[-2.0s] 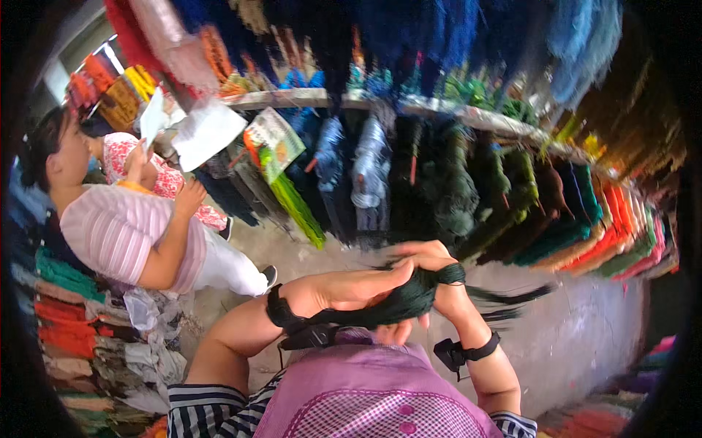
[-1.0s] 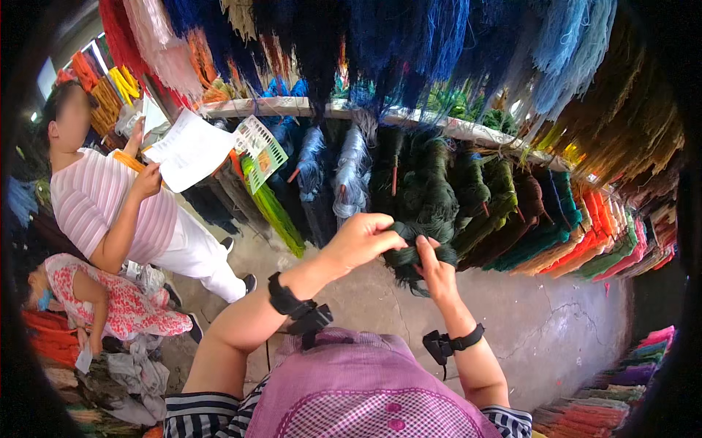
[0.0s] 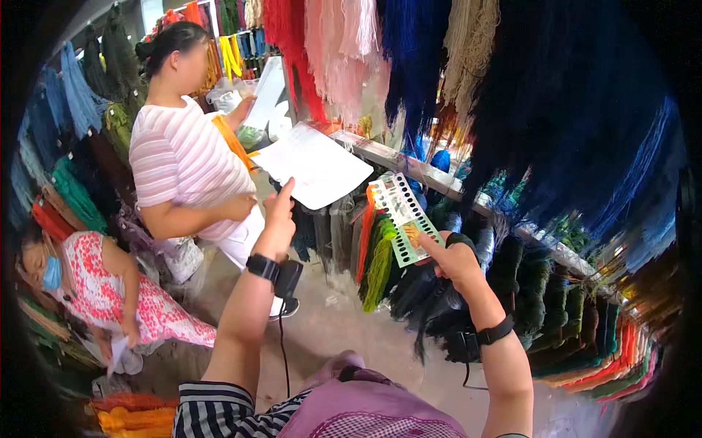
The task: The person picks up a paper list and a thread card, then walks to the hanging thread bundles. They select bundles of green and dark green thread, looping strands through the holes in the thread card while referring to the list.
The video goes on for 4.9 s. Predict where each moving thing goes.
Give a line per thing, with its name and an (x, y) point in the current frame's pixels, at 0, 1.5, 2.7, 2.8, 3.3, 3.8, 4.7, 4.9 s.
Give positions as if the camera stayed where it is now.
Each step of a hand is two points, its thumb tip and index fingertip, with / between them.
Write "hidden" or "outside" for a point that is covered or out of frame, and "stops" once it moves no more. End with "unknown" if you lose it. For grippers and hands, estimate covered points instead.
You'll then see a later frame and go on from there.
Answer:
white paper list: (313, 165) (416, 223) (425, 225) stops
perforated thread card with threads: (404, 218) (527, 236) (500, 278) (500, 278) (506, 277) (515, 293) (525, 298) (525, 298)
thin bunch of dark green strands: (455, 243) (535, 337) (488, 361) (490, 352) (614, 318) (533, 298) (529, 312) (529, 318)
left hand: (291, 182)/(284, 187) (397, 206)/(396, 180) (468, 357)/(468, 358) (465, 333)/(463, 341) (491, 300)/(490, 303) (508, 322)/(510, 323) (518, 323)/(521, 321) (514, 321)/(517, 321)
right hand: (426, 234)/(428, 251) (550, 295)/(544, 284) (488, 365)/(494, 362) (506, 361)/(507, 361) (661, 268)/(662, 266) (532, 303)/(531, 294) (528, 320)/(526, 311) (524, 325)/(528, 310)

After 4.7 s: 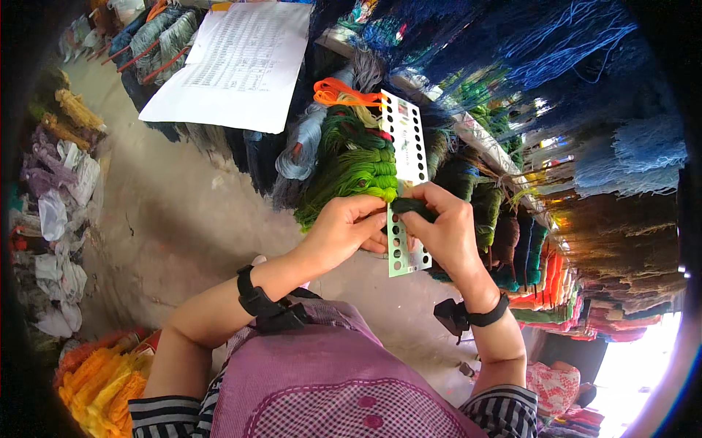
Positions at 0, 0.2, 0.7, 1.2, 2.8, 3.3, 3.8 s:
thin bunch of dark green strands: (410, 206) (408, 216) (368, 204) (362, 208) (322, 197) (385, 223) (376, 211)
left hand: (388, 219)/(396, 217) (385, 216)/(392, 216) (314, 201)/(320, 196) (330, 201)/(335, 203) (235, 201)/(238, 186) (343, 222)/(355, 212) (354, 201)/(356, 202)
right hand: (408, 218)/(407, 205) (398, 225)/(407, 203) (410, 224)/(421, 197) (412, 216)/(409, 207) (420, 222)/(390, 197) (406, 234)/(409, 224) (394, 219)/(391, 206)

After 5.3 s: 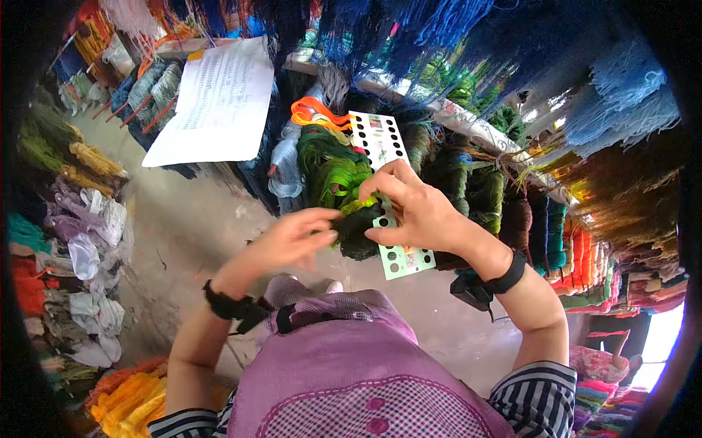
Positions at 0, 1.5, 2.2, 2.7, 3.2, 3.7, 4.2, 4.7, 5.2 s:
perforated thread card with threads: (392, 194) (377, 162) (515, 166) (402, 126) (317, 109) (335, 133) (325, 129) stops
thin bunch of dark green strands: (356, 228) (328, 228) (332, 226) (325, 221) (318, 217) (289, 166) (276, 168) (276, 168) hidden
dark olive-green thread skein: hidden hidden hidden hidden hidden (449, 195) (442, 215) (460, 261) (322, 197)
left hand: (328, 227)/(332, 230) (257, 197)/(270, 198) (175, 109)/(196, 103) (184, 111)/(198, 107) (191, 113)/(205, 107) (191, 146)/(203, 144) (253, 214)/(255, 225) (260, 254)/(282, 260) (314, 218)/(341, 211)
right hand: (375, 234)/(369, 198) (413, 213)/(418, 186) (506, 275)/(537, 249) unknown

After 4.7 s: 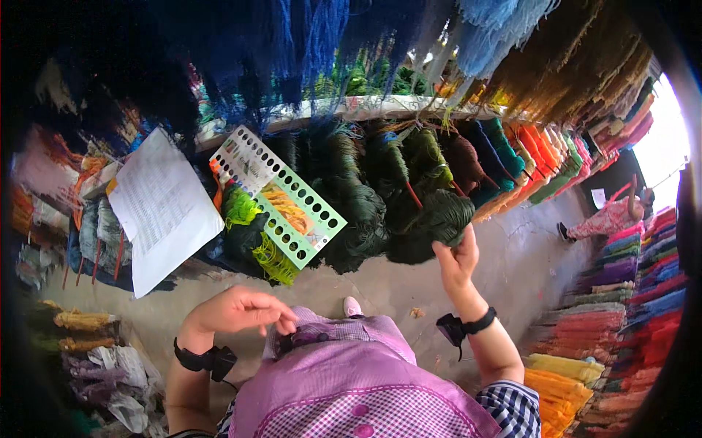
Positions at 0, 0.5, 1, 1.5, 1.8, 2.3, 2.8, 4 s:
dark olive-green thread skein: (437, 222) (297, 248) (261, 240) (213, 279) (197, 278) (163, 273) (155, 288) (173, 281)
left hand: (278, 320)/(297, 314) (302, 270)/(319, 250) (175, 318)/(184, 316) (204, 322)/(232, 300) (139, 264)/(191, 220) (165, 266)/(169, 250) (147, 278)/(158, 256) (176, 271)/(177, 253)
right hand: (428, 241)/(444, 217) (317, 275)/(285, 228) (285, 217)/(272, 206) (197, 280)/(203, 293) (215, 278)/(210, 262) (193, 260)/(195, 266) (172, 279)/(169, 266) (207, 269)/(200, 269)

